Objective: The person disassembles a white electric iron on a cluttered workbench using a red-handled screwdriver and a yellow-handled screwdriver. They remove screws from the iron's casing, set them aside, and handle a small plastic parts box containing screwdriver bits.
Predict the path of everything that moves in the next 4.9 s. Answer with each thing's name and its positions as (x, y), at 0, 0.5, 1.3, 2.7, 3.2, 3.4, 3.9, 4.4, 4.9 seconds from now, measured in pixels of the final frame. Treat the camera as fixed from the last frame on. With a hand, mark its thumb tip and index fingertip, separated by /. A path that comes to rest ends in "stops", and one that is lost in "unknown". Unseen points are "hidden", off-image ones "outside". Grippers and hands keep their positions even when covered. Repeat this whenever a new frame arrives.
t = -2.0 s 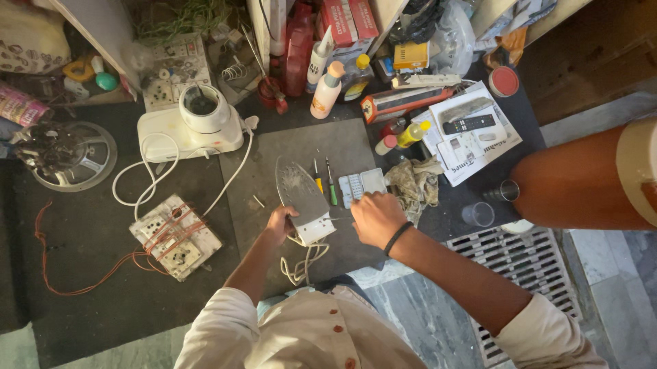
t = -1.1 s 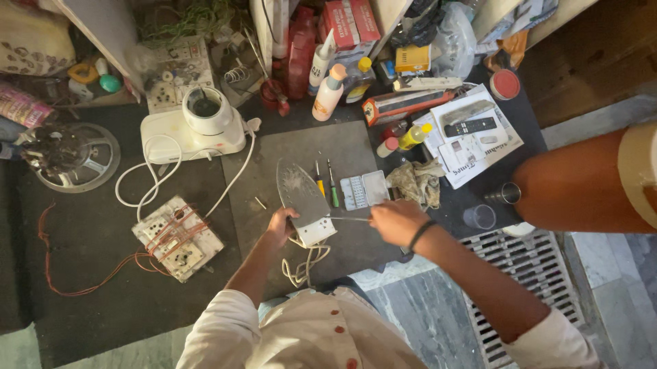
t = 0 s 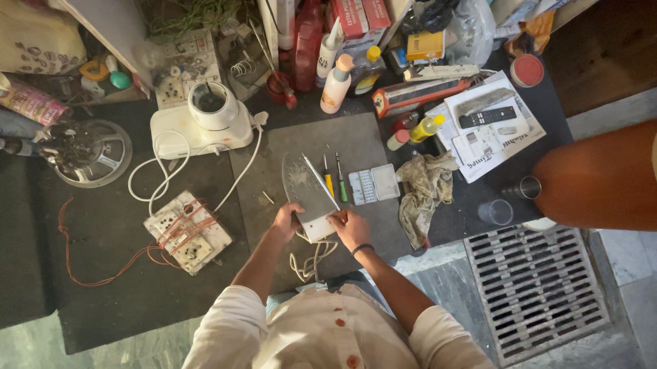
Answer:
red-handled screwdriver: (330, 195) (345, 179) (355, 154) (354, 165) (351, 235) (358, 240) stops
right hand: (328, 217)/(338, 218) (339, 203)/(343, 207) (336, 160)/(340, 163) (350, 181)/(346, 189) (368, 256)/(367, 240) (376, 258)/(373, 243) (379, 261)/(375, 247) (378, 263)/(374, 251) (376, 260)/(373, 245)

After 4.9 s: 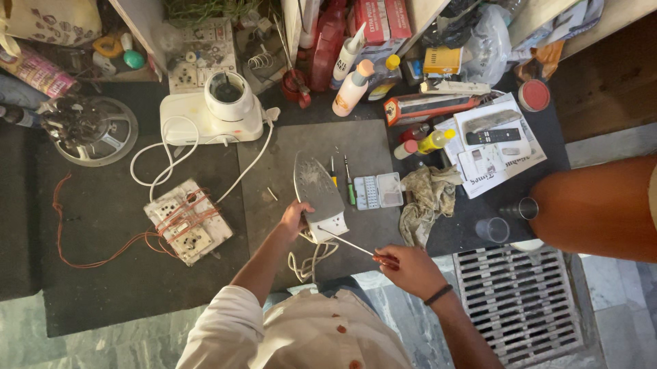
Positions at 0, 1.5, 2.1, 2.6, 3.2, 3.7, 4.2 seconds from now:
red-handled screwdriver: (363, 250) (354, 231) (345, 228) (350, 229) stops
right hand: (382, 267)/(380, 252) (365, 237)/(361, 235) (353, 233)/(359, 231) (355, 233)/(367, 228) (359, 233)/(368, 228) (357, 233)/(365, 228) (362, 231)/(370, 231)

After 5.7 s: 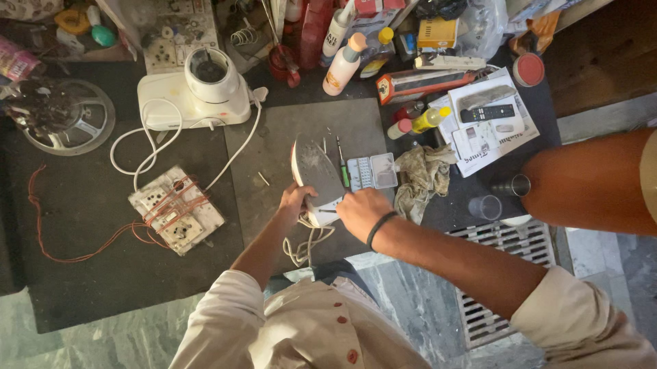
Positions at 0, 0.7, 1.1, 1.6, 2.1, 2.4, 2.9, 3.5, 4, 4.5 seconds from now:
red-handled screwdriver: (338, 211) (352, 214) (351, 212) (353, 216) (358, 217) (359, 211) (358, 212) (352, 210) (341, 209) (348, 214)
right hand: (351, 214)/(354, 216) (359, 218)/(377, 218) (358, 219)/(364, 217) (359, 224)/(365, 221) (361, 221)/(374, 222) (366, 212)/(377, 214) (365, 212)/(374, 214) (358, 209)/(372, 207) (349, 210)/(354, 210) (354, 224)/(366, 218)

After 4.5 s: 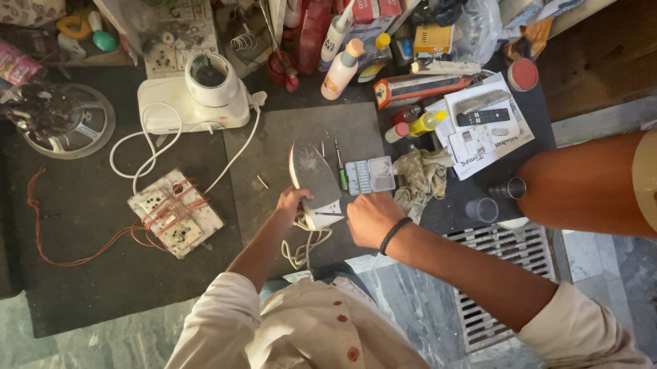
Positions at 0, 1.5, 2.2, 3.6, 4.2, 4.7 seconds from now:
red-handled screwdriver: (345, 215) (335, 217) (334, 213) (349, 212) (353, 210) (358, 208)
right hand: (351, 225)/(363, 220) (345, 222)/(348, 218) (349, 216)/(349, 212) (355, 212)/(368, 211) (358, 208)/(367, 207) (368, 206)/(373, 204)

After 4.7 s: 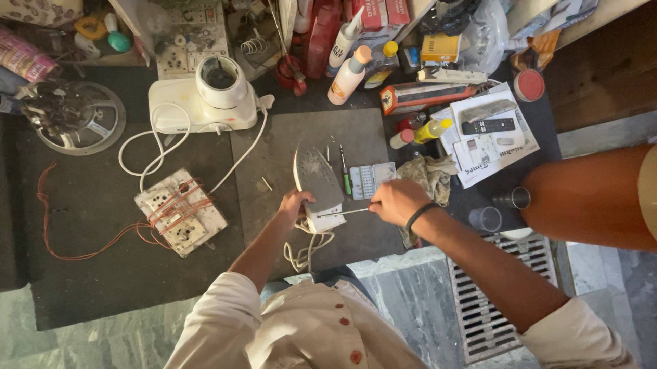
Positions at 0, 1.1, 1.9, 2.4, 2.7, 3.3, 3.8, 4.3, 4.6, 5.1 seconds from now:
red-handled screwdriver: (361, 210) (346, 220) (343, 217) (340, 218) (335, 217) (335, 215) (340, 215) (361, 212) (357, 186) (325, 192)
right hand: (371, 208)/(376, 206) (367, 232)/(368, 228) (361, 225)/(365, 224) (351, 222)/(353, 216) (351, 218)/(353, 215) (350, 216)/(350, 212) (357, 213)/(355, 208) (370, 216)/(376, 214) (361, 220)/(366, 217) (319, 218)/(331, 218)

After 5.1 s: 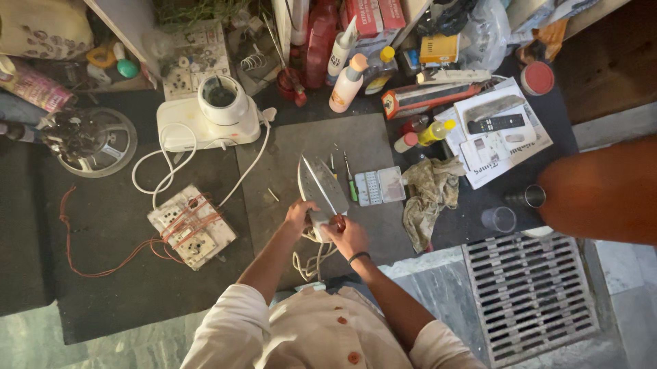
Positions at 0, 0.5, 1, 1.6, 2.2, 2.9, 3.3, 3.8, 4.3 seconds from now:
white electric iron: (322, 197) (323, 196) (321, 198) (319, 194) (309, 197) (312, 213) (316, 211) (315, 217) (321, 219)
red-handled screwdriver: (327, 201) (324, 198) (361, 152) (332, 130) (330, 169) (331, 171) (332, 180) (322, 189) (336, 178)
left hand: (314, 207)/(316, 200) (316, 205)/(317, 199) (311, 208)/(312, 200) (312, 207)/(313, 199) (298, 206)/(310, 204) (294, 224)/(306, 219) (301, 208)/(314, 215) (308, 213)/(298, 211) (309, 218)/(308, 213)
right hand: (323, 227)/(335, 226) (326, 225)/(335, 225) (357, 176)/(361, 178) (332, 148)/(339, 148) (335, 193)/(341, 195) (328, 211)/(330, 207) (321, 217)/(333, 214) (317, 224)/(325, 212) (322, 204)/(328, 208)

